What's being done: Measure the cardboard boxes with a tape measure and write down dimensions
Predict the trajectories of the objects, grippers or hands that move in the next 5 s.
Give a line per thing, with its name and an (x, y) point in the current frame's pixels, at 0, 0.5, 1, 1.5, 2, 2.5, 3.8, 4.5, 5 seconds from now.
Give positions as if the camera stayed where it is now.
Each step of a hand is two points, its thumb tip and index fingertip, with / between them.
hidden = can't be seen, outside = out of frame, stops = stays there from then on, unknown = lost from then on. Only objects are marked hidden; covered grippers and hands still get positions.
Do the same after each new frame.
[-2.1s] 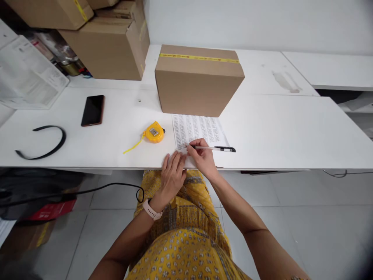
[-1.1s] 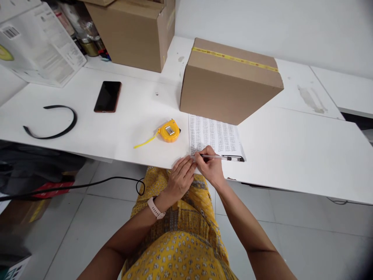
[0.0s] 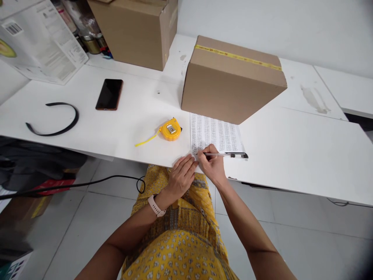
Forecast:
yellow tape measure: (171, 130) (171, 130) (171, 130) (171, 130) (171, 130) (171, 130) (171, 130) (217, 134) (165, 30)
pen with black cap: (222, 155) (223, 155) (225, 154) (224, 154) (224, 154) (225, 153) (261, 155) (266, 153) (266, 153)
left hand: (192, 171)/(201, 160) (192, 171)/(201, 160) (193, 170)/(200, 161) (193, 170)/(200, 161) (193, 170)/(200, 161) (193, 170)/(200, 161) (175, 140)/(172, 125) (229, 137)/(227, 117) outside/(174, 24)
right hand: (198, 151)/(203, 157) (199, 151)/(204, 157) (200, 151)/(206, 157) (200, 151)/(206, 157) (201, 151)/(207, 157) (202, 151)/(208, 157) (264, 147)/(257, 140) (252, 124)/(232, 137) (304, 54)/(305, 68)

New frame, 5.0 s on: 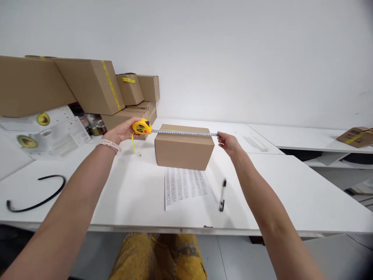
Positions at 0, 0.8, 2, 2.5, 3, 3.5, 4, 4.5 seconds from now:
cardboard box with yellow tape: (184, 147) (189, 139) (187, 168) stops
yellow tape measure: (142, 128) (154, 128) (145, 148) (140, 151) (139, 150) (201, 227) (203, 220) (144, 204)
left hand: (143, 119)/(147, 125) (154, 125)/(154, 121) (145, 139)/(151, 144) (140, 142)/(146, 147) (139, 143)/(144, 148) (201, 224)/(203, 210) (205, 212)/(208, 203) (150, 208)/(146, 189)
right hand: (215, 130)/(221, 136) (221, 128)/(220, 134) (214, 150)/(218, 154) (209, 151)/(213, 151) (211, 150)/(217, 158) (189, 138)/(193, 140) (185, 141)/(195, 145) (227, 157)/(218, 156)

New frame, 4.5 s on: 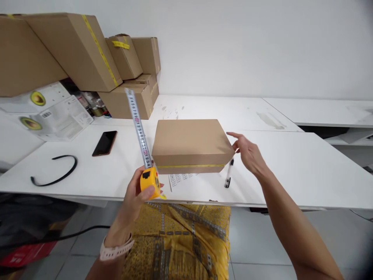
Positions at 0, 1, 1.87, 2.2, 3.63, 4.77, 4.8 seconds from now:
cardboard box with yellow tape: (192, 146) (189, 131) (189, 132) (189, 132) (190, 124) (187, 130) (187, 130)
yellow tape measure: (150, 183) (188, 201) (194, 204) (194, 206) (155, 154) hidden hidden
left hand: (155, 186)/(150, 169) (194, 205)/(196, 183) (200, 217)/(198, 189) (202, 219)/(199, 191) (158, 153)/(155, 148) unknown
right hand: (239, 134)/(227, 134) (210, 110)/(200, 101) (206, 112)/(197, 107) (208, 111)/(197, 108) (212, 128)/(219, 113) (240, 139)/(244, 128) (239, 136)/(243, 124)

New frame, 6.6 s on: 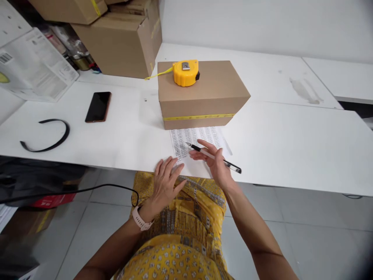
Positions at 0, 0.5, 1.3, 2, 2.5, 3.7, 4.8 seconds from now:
pen with black cap: (214, 157) (211, 153) (209, 156) (209, 154) (209, 154) (207, 152) (207, 150)
right hand: (217, 147)/(197, 147) (186, 151)/(193, 158) (186, 155)/(193, 161) (187, 154)/(193, 161) (188, 153)/(195, 160) stops

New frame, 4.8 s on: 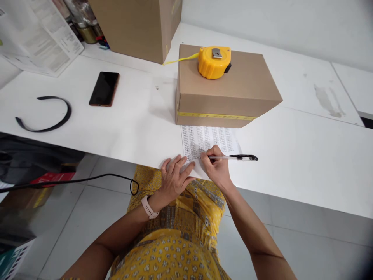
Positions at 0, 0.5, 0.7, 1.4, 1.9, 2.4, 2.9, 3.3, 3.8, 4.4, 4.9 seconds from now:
yellow tape measure: (214, 62) (214, 62) (214, 62) (214, 62) (219, 60) (266, 63) (179, 63) (138, 64) (156, 62) (211, 165) (227, 127)
pen with black cap: (229, 157) (229, 157) (229, 158) (276, 164) stops
left hand: (195, 176)/(194, 164) (196, 176)/(194, 163) (196, 176)/(194, 164) (196, 172)/(195, 160) (225, 77)/(229, 54) (277, 65)/(271, 58) (195, 49)/(190, 58) (151, 48)/(148, 59) (173, 41)/(168, 61) (243, 171)/(231, 155) (263, 98)/(245, 115)
right hand: (202, 153)/(209, 160) (203, 153)/(209, 160) (202, 153)/(208, 160) (276, 150)/(269, 137) (279, 151)/(273, 141) unknown

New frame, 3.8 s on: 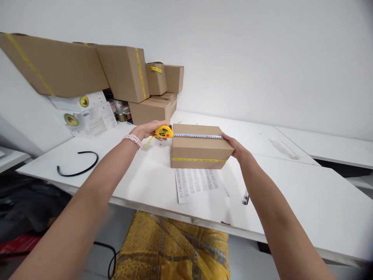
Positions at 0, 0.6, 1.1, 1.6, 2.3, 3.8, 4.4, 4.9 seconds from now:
cardboard box with yellow tape: (200, 146) (200, 146) (200, 146) (200, 146) (206, 149) (205, 146) (203, 152) (203, 156)
yellow tape measure: (164, 132) (199, 193) (208, 166) (205, 173) (169, 151) (198, 204) (179, 209) (179, 216)
left hand: (173, 126)/(170, 132) (206, 181)/(206, 179) (213, 148)/(212, 157) (215, 160)/(209, 166) (178, 146)/(172, 142) (206, 211)/(201, 195) (188, 219)/(183, 196) (182, 227)/(182, 203)
right hand: (221, 132)/(217, 140) (210, 122)/(211, 127) (205, 118)/(200, 123) (208, 117)/(205, 119) (234, 129)/(235, 135) (221, 133)/(211, 124) (210, 145)/(214, 129) (211, 172)/(213, 159)

